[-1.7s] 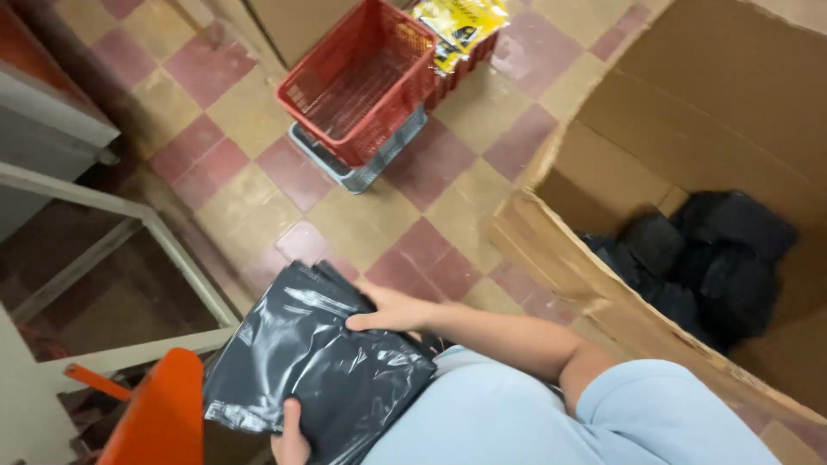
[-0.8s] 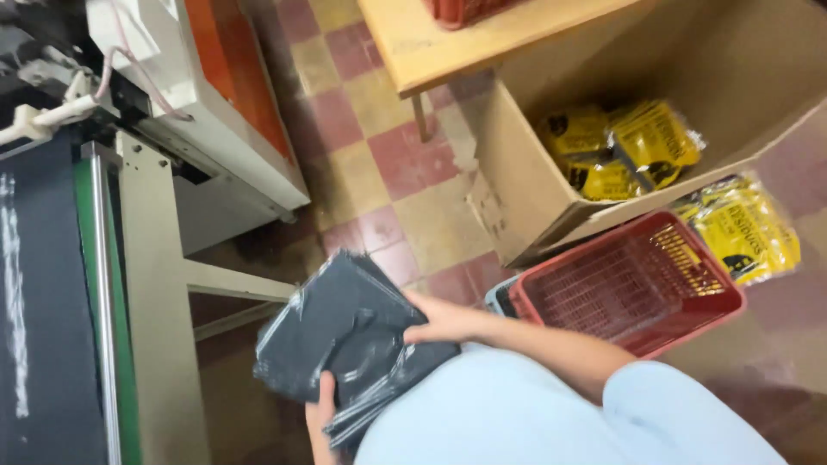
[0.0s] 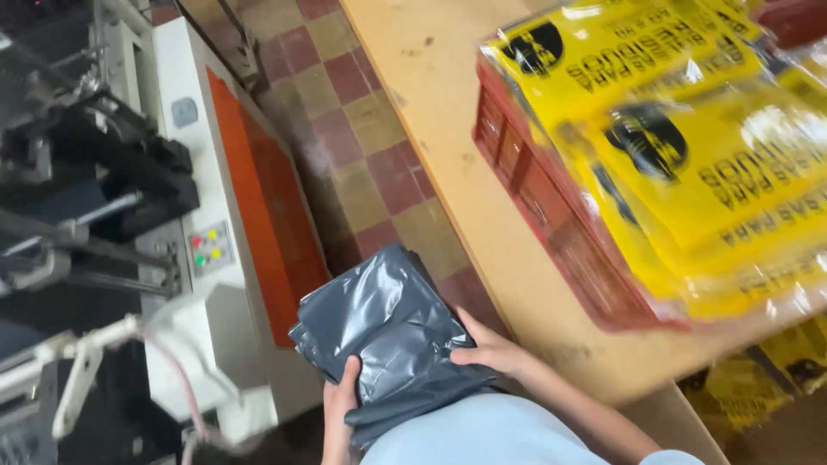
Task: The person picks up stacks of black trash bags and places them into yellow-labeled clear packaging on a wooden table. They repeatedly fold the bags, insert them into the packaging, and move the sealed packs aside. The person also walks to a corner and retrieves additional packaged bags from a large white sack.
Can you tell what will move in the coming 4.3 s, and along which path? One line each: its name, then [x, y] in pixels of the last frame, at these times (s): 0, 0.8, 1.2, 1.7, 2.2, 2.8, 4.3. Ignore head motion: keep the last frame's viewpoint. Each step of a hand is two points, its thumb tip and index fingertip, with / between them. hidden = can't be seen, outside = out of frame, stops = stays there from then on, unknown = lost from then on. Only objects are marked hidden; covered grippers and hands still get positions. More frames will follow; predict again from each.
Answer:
stack of folded black trash bags: [385, 342] [350, 71] [406, 35] [413, 46] [445, 44] [449, 30] [445, 29]
left hand: [353, 358]/[347, 352] [331, 76]/[332, 98] [383, 48]/[381, 68] [403, 9]/[403, 24] [410, 46]/[399, 73] [481, 14]/[485, 7] outside
right hand: [453, 356]/[438, 304] [372, 92]/[397, 61] [438, 44]/[449, 23] [404, 55]/[435, 92] [477, 48]/[501, 55] [452, 33]/[478, 19] [410, 20]/[410, 24]

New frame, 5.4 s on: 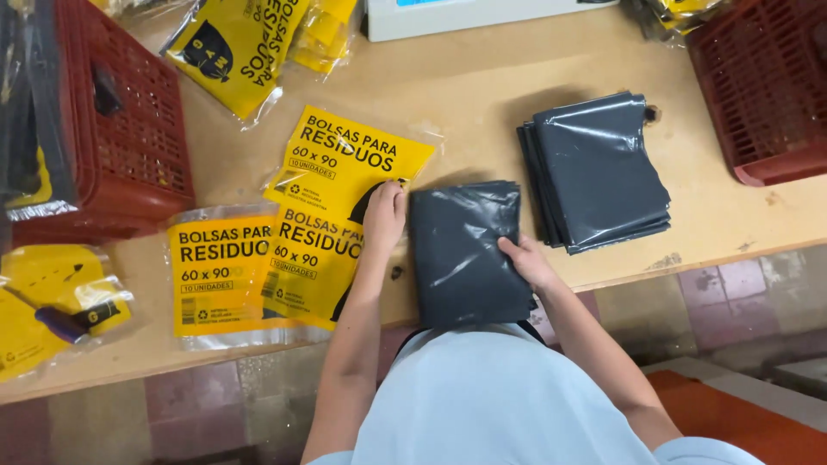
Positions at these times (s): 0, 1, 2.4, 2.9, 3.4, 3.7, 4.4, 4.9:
folded black trash bag bundle: [468, 254] [427, 259] hidden hidden hidden hidden hidden hidden
folded black trash bag bundle: hidden hidden hidden [602, 210] [483, 231] [478, 243] [412, 259] [412, 261]
yellow-labeled clear packaging sleeve: [349, 165] [364, 169] [391, 155] stops
yellow-labeled clear packaging sleeve: [314, 265] [314, 265] [314, 265] [314, 265] [295, 261] [282, 258] [280, 248] [281, 250]
left hand: [403, 194]/[401, 195] [368, 260]/[363, 262] [534, 143]/[515, 137] [567, 179]/[559, 172] [353, 253]/[353, 253] [319, 269]/[316, 273] [327, 253]/[317, 251] [321, 252]/[323, 268]
right hand: [494, 235]/[492, 234] [446, 179]/[450, 185] [570, 223]/[568, 218] [596, 222]/[622, 180] [511, 206]/[507, 200] [492, 233]/[498, 221] [443, 237]/[434, 218] [443, 242]/[432, 223]

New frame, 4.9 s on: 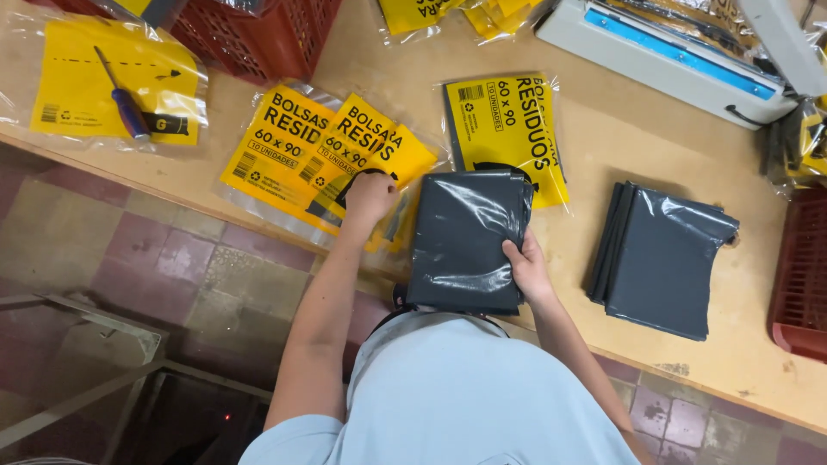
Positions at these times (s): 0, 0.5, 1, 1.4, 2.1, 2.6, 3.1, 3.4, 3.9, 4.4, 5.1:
folded black trash bag bundle: [469, 242] [433, 256] [469, 251] [436, 251] [421, 255] hidden hidden hidden hidden hidden hidden
folded black trash bag bundle: hidden hidden hidden hidden hidden hidden hidden hidden hidden [625, 270] [538, 252]
yellow-labeled clear packaging sleeve: [364, 164] [367, 157] [368, 163] [371, 159] [385, 172] [443, 183] [510, 141] stops
yellow-labeled clear packaging sleeve: [278, 152] [278, 152] [278, 152] [278, 152] [278, 152] [278, 152] [278, 152] [278, 152] [278, 152] [278, 152] [305, 163]
left hand: [393, 188]/[388, 202] [391, 195]/[390, 195] [403, 198]/[399, 199] [406, 189]/[400, 192] [353, 258]/[348, 254] [360, 179]/[360, 171] [470, 213]/[464, 210] [545, 152]/[537, 121] [574, 179]/[561, 164] [609, 230]/[601, 215] [388, 210]/[374, 202]
right hand: [508, 240]/[507, 219] [456, 240]/[452, 213] [506, 242]/[503, 221] [450, 237]/[456, 215] [460, 198]/[464, 207] [517, 167]/[517, 166] [558, 188]/[556, 187] [563, 226]/[580, 217] [601, 249]/[630, 223] [580, 280]/[578, 259] [569, 247]/[569, 238]

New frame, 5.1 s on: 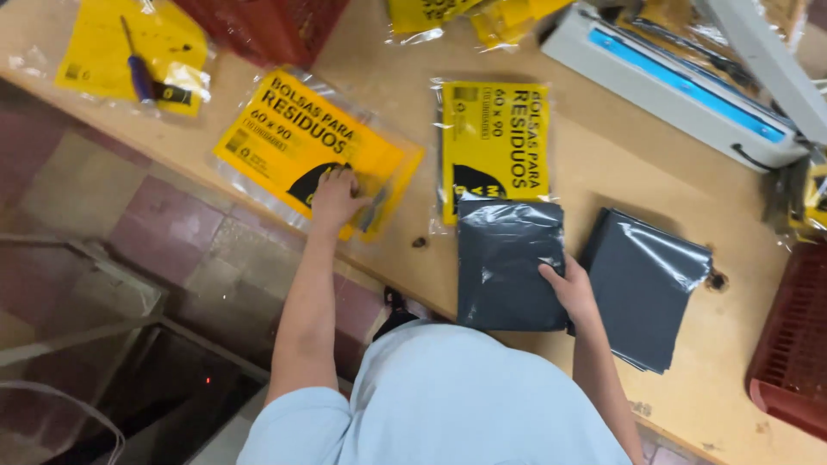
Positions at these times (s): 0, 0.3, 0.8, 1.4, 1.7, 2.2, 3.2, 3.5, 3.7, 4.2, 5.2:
folded black trash bag bundle: [512, 264] [503, 261] [455, 246] [405, 124] [456, 198] [405, 245] [372, 255] hidden hidden hidden hidden
yellow-labeled clear packaging sleeve: [300, 146] [294, 151] [286, 144] [293, 156] [295, 157] [292, 151] [335, 174] [361, 238] [370, 228] [495, 117] [494, 162]
left hand: [370, 201]/[357, 192] [368, 193]/[355, 188] [333, 168]/[336, 179] [352, 199]/[351, 199] [364, 205]/[357, 197] [362, 191]/[352, 184] [307, 256]/[301, 256] [333, 313]/[325, 311] [299, 237]/[286, 226] [408, 177]/[420, 161] [549, 181]/[546, 169]
right hand: [542, 263]/[546, 255] [541, 261]/[538, 253] [490, 241]/[489, 228] [418, 122]/[446, 123] [490, 191]/[495, 177] [429, 232]/[427, 212] [407, 205]/[413, 218] [433, 280]/[436, 292] [442, 232]/[434, 232] [558, 179]/[555, 180] [562, 284]/[600, 263]

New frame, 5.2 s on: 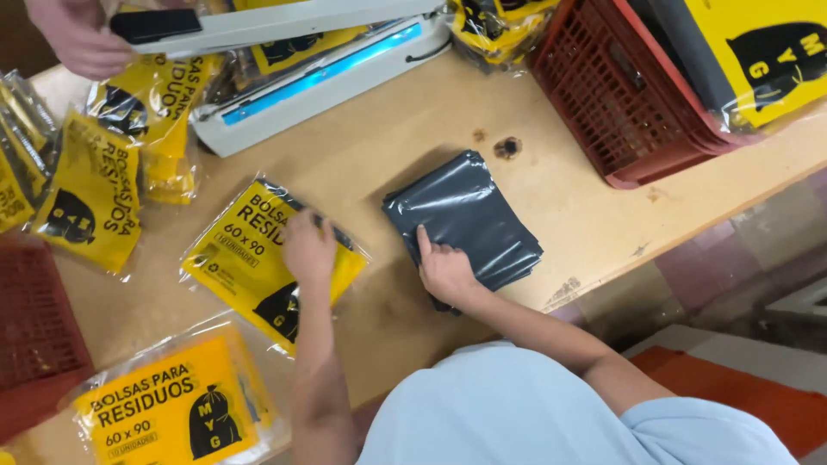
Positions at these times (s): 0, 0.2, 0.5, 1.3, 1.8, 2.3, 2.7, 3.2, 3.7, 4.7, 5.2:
folded black trash bag bundle: hidden hidden [458, 247] [412, 291] [299, 368] [278, 426] [298, 370] [280, 409] [280, 407] [289, 419] [293, 413]
yellow-labeled clear packaging sleeve: [168, 407] [168, 407] [168, 407] [165, 415] [154, 419] [131, 447] [119, 452] [155, 426] [158, 435] [201, 395] [205, 379]
left hand: [327, 221]/[315, 217] [393, 218]/[377, 225] [415, 246]/[398, 241] [236, 382]/[227, 390] [214, 393]/[220, 392] [215, 394]/[202, 397] [191, 431]/[180, 429] [212, 374]/[215, 372] [228, 401]/[224, 399] outside [217, 435]/[209, 443]
right hand: [423, 268]/[424, 227] [427, 268]/[414, 237] [432, 311]/[412, 291] [424, 263]/[428, 271] [304, 333]/[305, 331] [258, 402]/[265, 398] [293, 347]/[302, 331] [260, 393]/[261, 385] [220, 352]/[233, 333] [294, 364]/[308, 360] [265, 354]/[272, 351]

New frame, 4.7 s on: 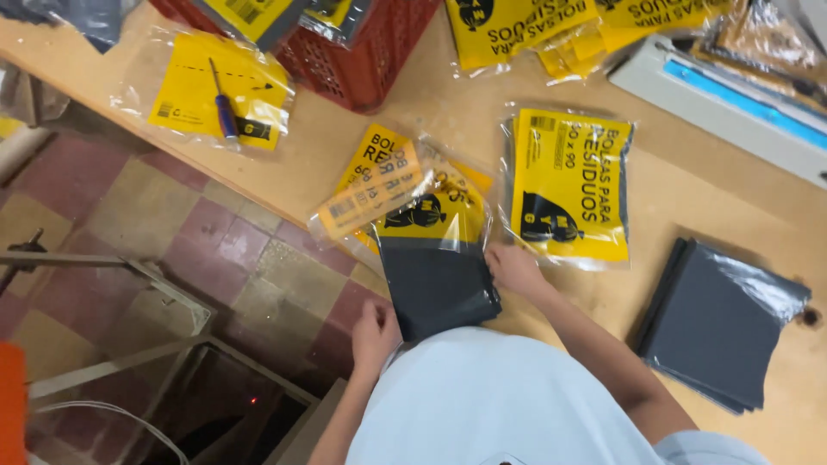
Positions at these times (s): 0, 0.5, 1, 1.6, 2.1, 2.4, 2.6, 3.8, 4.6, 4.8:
folded black trash bag bundle: [439, 282] [439, 280] [433, 274] [434, 264] [433, 282] [463, 247] [487, 220] hidden hidden hidden
folded black trash bag bundle: hidden hidden hidden hidden hidden hidden hidden hidden [647, 319] [634, 341]
yellow-labeled clear packaging sleeve: [420, 200] [424, 193] [421, 193] [423, 181] [421, 225] [443, 252] [488, 204] [568, 176] [558, 183] [558, 183]
yellow-labeled clear packaging sleeve: [372, 196] [372, 196] [356, 170] [358, 148] [373, 173] stops
left hand: [390, 311]/[384, 311] [381, 232]/[369, 230] [402, 157]/[394, 129] [363, 131]/[349, 111] [385, 278]/[379, 290] [358, 287]/[356, 300] [386, 163]/[374, 164] [601, 186]/[584, 146] [640, 259]/[628, 259] [625, 294]/[634, 292]
right hand: [484, 256]/[489, 263] [477, 226]/[476, 229] [473, 231]/[468, 226] [476, 228]/[474, 226] [483, 253]/[480, 259] [511, 285]/[504, 294] [593, 172]/[580, 174] [597, 253]/[596, 257] [598, 336]/[612, 309] [643, 338]/[708, 308]

